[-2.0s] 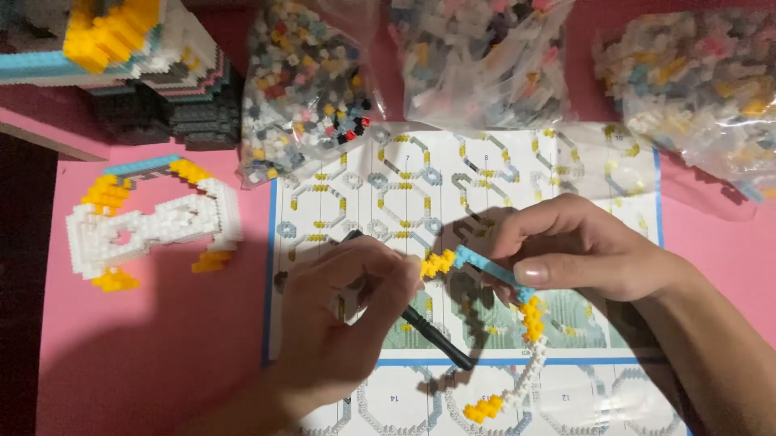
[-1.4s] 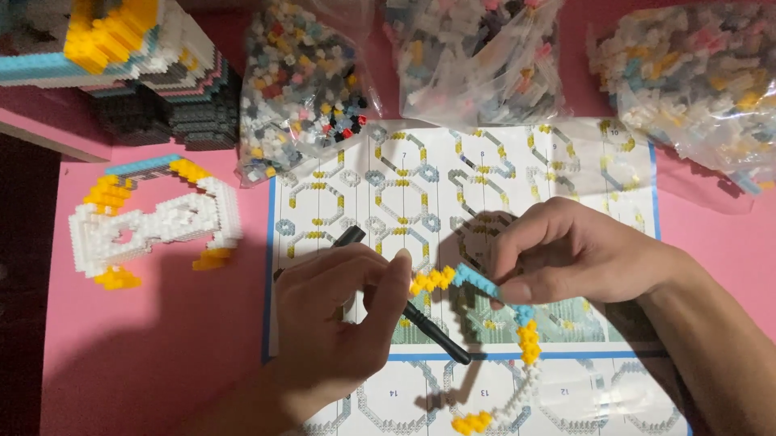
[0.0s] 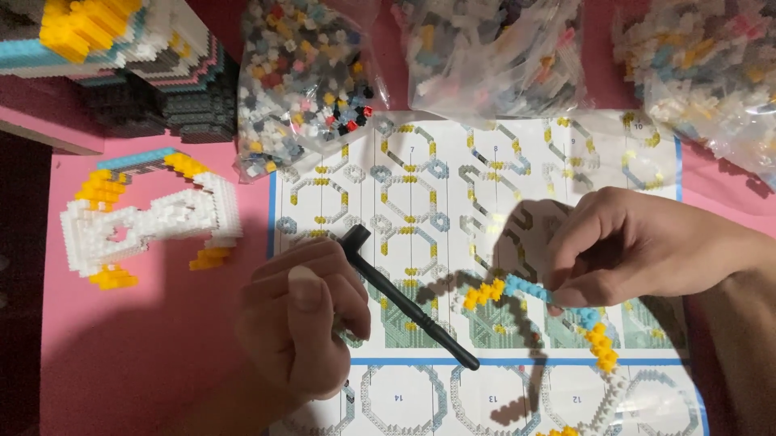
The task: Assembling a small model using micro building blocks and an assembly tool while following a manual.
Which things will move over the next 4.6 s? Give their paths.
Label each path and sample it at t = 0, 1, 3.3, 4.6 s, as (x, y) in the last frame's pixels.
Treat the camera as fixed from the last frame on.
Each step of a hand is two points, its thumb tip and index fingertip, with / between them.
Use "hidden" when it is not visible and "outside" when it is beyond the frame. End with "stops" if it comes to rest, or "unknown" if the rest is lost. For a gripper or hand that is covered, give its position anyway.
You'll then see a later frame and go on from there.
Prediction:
curved yellow, blue and white block assembly: (588, 319) (614, 359) (509, 302) (611, 338)
left hand: (307, 275)/(350, 342) (513, 382)/(488, 357) unknown
right hand: (552, 305)/(580, 313) (570, 348)/(594, 342) (493, 311)/(488, 325) (519, 338)/(516, 339)

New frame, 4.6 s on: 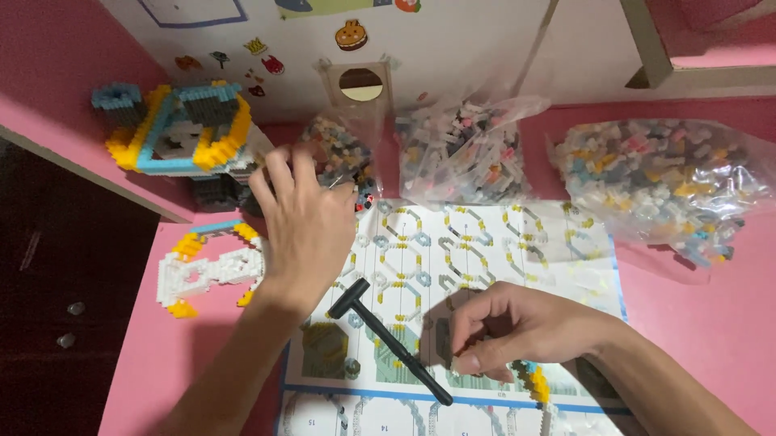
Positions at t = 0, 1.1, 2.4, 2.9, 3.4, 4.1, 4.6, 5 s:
curved yellow, blue and white block assembly: (530, 368) (489, 325) (478, 308) (469, 293) (475, 303) (471, 294) (472, 300) (466, 297)
small white micro block: hidden (335, 254) (324, 245) (301, 243) (305, 263) (329, 264) hidden hidden
left hand: (345, 190)/(344, 201) (338, 266)/(322, 255) (315, 254)/(321, 239) (293, 249)/(303, 226) (301, 265)/(311, 246) (316, 268)/(330, 254) (332, 273)/(334, 257) (335, 270)/(340, 252)
right hand: (462, 366)/(463, 369) (462, 347)/(459, 340) (464, 334)/(457, 331) (457, 317)/(455, 321) (462, 329)/(461, 330) (460, 322)/(454, 313) (458, 327)/(457, 328) (451, 324)/(450, 322)

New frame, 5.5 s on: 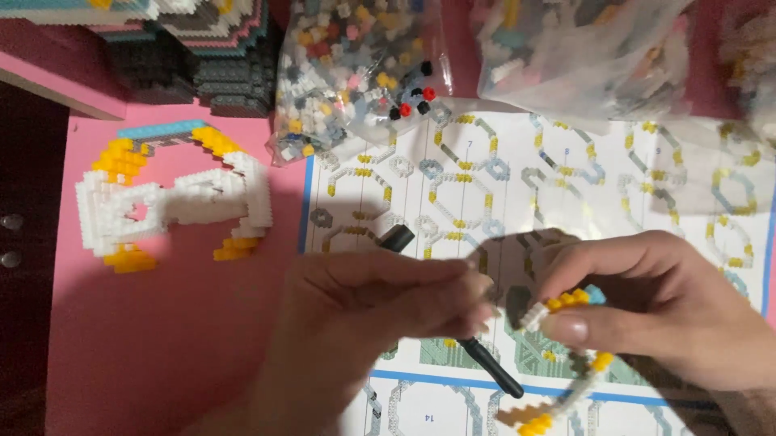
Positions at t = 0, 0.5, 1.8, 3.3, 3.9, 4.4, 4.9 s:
curved yellow, blue and white block assembly: (593, 297) (578, 314) (579, 328) (575, 319) (606, 395) (586, 339) (579, 380)
small white micro block: hidden (498, 301) (503, 347) (492, 331) (496, 307) (512, 314) (504, 307)
left hand: (465, 291)/(467, 266) (472, 310)/(483, 299) (485, 337)/(486, 327) (465, 299)/(486, 313) (489, 313)/(489, 300) (505, 327)/(503, 325) (493, 313)/(494, 319)
right hand: (552, 325)/(538, 313) (524, 329)/(513, 323) (527, 352)/(520, 337) (511, 337)/(505, 333) (532, 347)/(502, 335) (516, 342)/(505, 358) (524, 333)/(499, 337)

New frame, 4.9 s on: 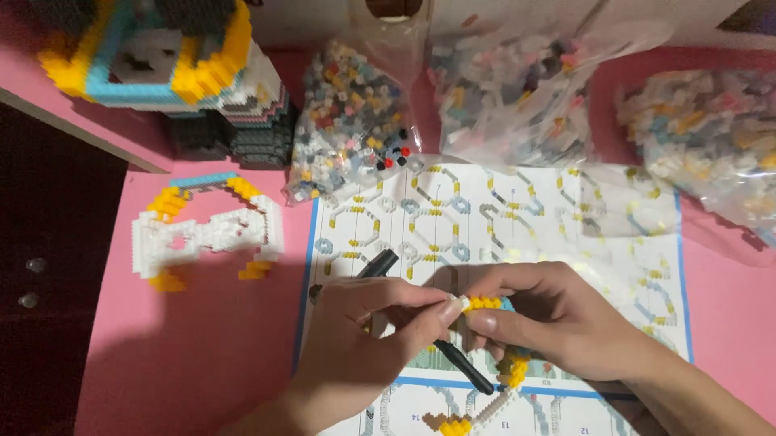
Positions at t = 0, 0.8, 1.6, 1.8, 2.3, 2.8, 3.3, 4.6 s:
curved yellow, blue and white block assembly: (514, 351) (532, 348) (523, 276) (515, 236) (528, 209) (517, 221) (526, 248) (486, 211)
left hand: (451, 306)/(453, 311) (468, 335)/(466, 291) (417, 287)/(412, 263) (436, 289)/(406, 245) (416, 271)/(401, 258) (413, 265)/(397, 262) (406, 257)/(399, 252) (417, 286)/(408, 264)
right hand: (473, 318)/(457, 325) (480, 340)/(449, 302) (515, 294)/(510, 300) (529, 246)/(525, 266) (543, 215)/(542, 236) (525, 233)/(548, 242) (567, 207)/(543, 218) (519, 239)/(486, 218)

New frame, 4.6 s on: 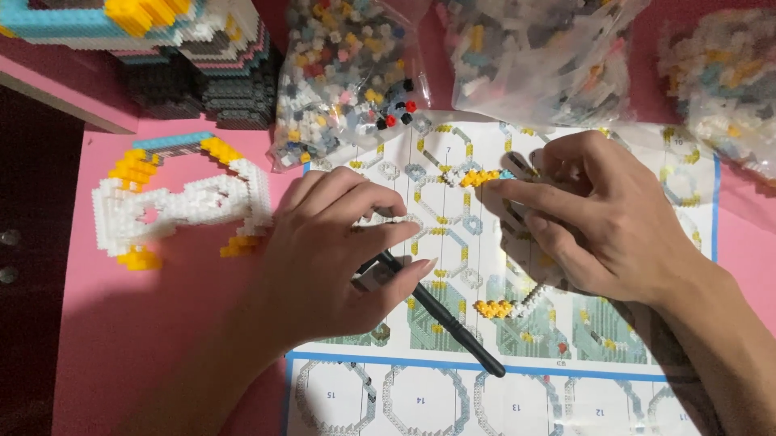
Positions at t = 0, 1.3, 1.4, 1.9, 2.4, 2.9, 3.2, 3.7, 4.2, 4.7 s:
curved yellow, blue and white block assembly: (503, 178) (507, 178) (507, 177) (507, 178) (508, 178) (525, 184) (533, 189) (539, 197) (537, 196) (528, 204)
left hand: (427, 265)/(416, 239) (419, 260)/(418, 237) (417, 255)/(418, 235) (411, 256)/(415, 242) (389, 232)/(403, 237) (374, 220)/(386, 219) (355, 213)/(374, 214) (357, 210)/(371, 212) stops
right hand: (544, 210)/(504, 186) (510, 236)/(461, 186) (510, 234)/(460, 184) (511, 231)/(464, 188) (512, 232)/(461, 184) (508, 235)/(466, 185) (521, 222)/(477, 180) (527, 221)/(477, 177) (517, 219)/(471, 189) (513, 227)/(467, 183)

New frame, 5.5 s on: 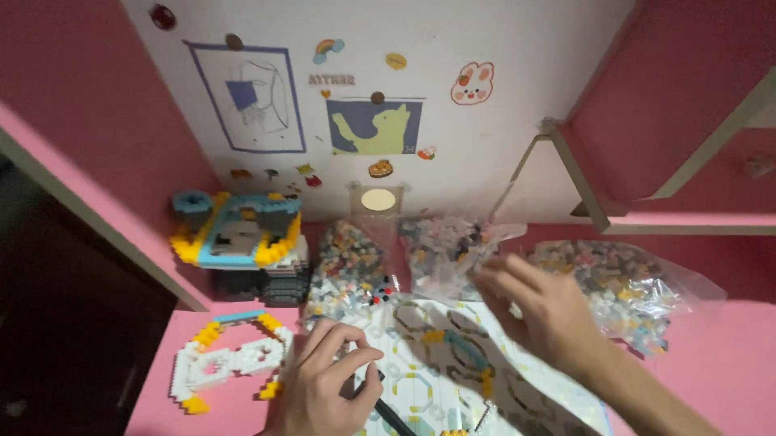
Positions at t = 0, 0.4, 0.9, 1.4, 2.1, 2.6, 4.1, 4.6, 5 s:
curved yellow, blue and white block assembly: (478, 360) (478, 360) (478, 360) (478, 360) (478, 360) outside outside outside outside
small white micro block: hidden hidden hidden hidden hidden (381, 350) (456, 387) (452, 387) (448, 382)
left hand: (367, 362)/(376, 361) (366, 367)/(374, 368) (375, 373)/(379, 371) (375, 368)/(377, 366) (414, 411)/(426, 398) (382, 363)/(381, 341) (449, 389)/(458, 390) (446, 388)/(451, 382) (439, 382)/(445, 373)
right hand: (475, 291)/(468, 284) (489, 240)/(485, 252) (492, 251)/(480, 260) (465, 239)/(462, 246) (428, 401)/(406, 377) (430, 348)/(424, 339) (480, 388)/(472, 393) (477, 395)/(471, 401) (477, 392)/(463, 374)

